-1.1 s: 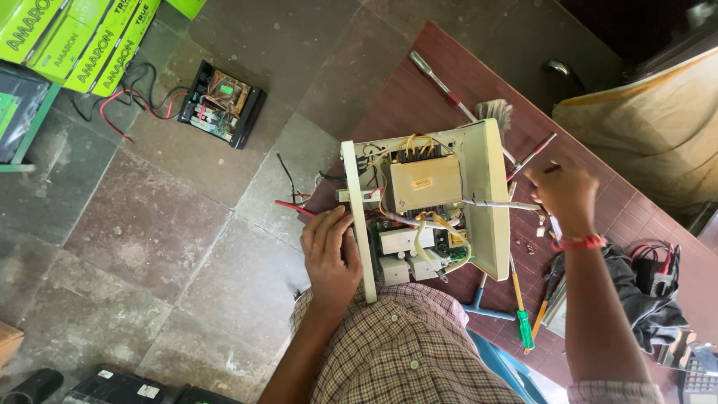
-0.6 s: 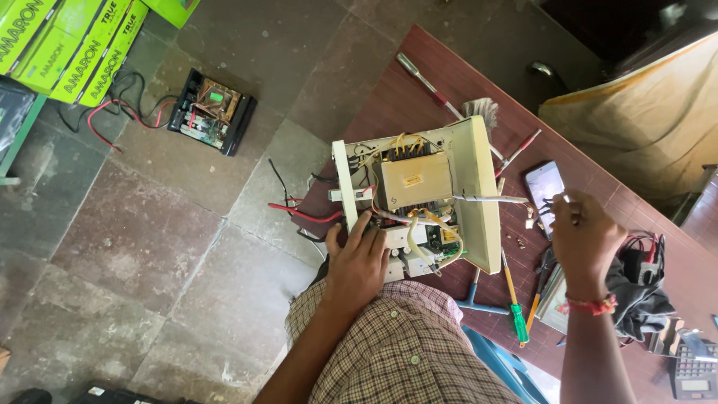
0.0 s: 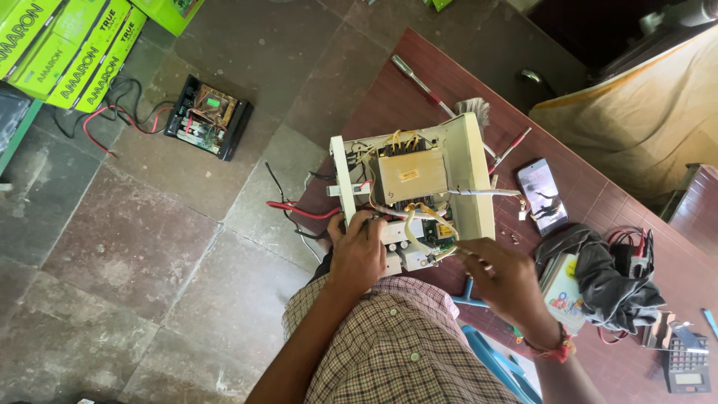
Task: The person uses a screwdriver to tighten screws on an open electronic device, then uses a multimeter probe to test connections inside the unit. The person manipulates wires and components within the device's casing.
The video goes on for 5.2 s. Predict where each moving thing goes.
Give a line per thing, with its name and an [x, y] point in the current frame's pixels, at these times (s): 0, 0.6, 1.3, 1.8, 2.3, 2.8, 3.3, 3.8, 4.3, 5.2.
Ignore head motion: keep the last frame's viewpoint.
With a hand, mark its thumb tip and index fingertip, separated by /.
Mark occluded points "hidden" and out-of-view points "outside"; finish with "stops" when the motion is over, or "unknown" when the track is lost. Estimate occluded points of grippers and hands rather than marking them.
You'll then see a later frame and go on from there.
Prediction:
small metal screw: [494, 223] [428, 259] [423, 259] hidden hidden hidden hidden hidden hidden hidden
left hand: [379, 240]/[382, 221] [358, 240]/[357, 228] [367, 234]/[367, 223] [370, 241]/[368, 228] [382, 228]/[377, 228] [383, 236]/[381, 210] [385, 226]/[378, 219] [382, 223]/[380, 228] [387, 225]/[383, 231] [386, 218]/[384, 220]
right hand: [466, 256]/[459, 251] [439, 262]/[432, 254] [433, 262]/[425, 254] [434, 264]/[426, 254] [432, 251]/[419, 239] [428, 265]/[416, 223] [419, 266]/[409, 229] [422, 251]/[413, 241] [422, 240]/[416, 229] [428, 260]/[418, 236]

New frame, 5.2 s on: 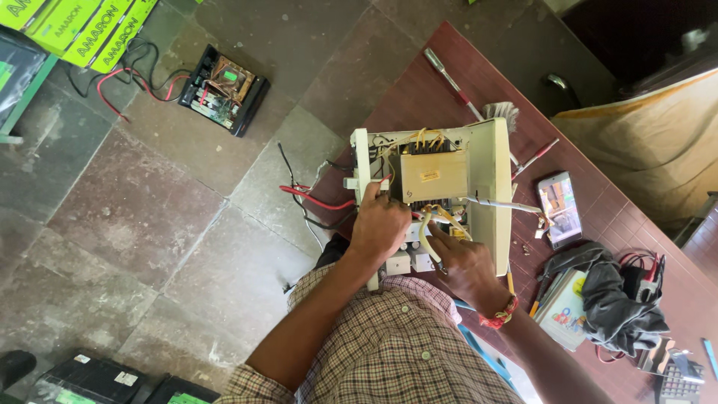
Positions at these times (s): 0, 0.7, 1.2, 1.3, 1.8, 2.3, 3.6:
white sleeved cable with connectors: [504, 204] [504, 204] [505, 202] [503, 216] [496, 217] stops
left hand: [400, 216]/[397, 218] [400, 218]/[394, 224] [393, 234]/[394, 211] [395, 232]/[396, 209] [396, 231]/[394, 217] [402, 225]/[397, 224] [399, 219]/[396, 218]
right hand: [437, 262]/[430, 236] [443, 224]/[437, 214] [435, 223]/[437, 219] [432, 224]/[432, 219] [435, 231]/[435, 229] [436, 246]/[437, 233] [435, 227]/[440, 218]

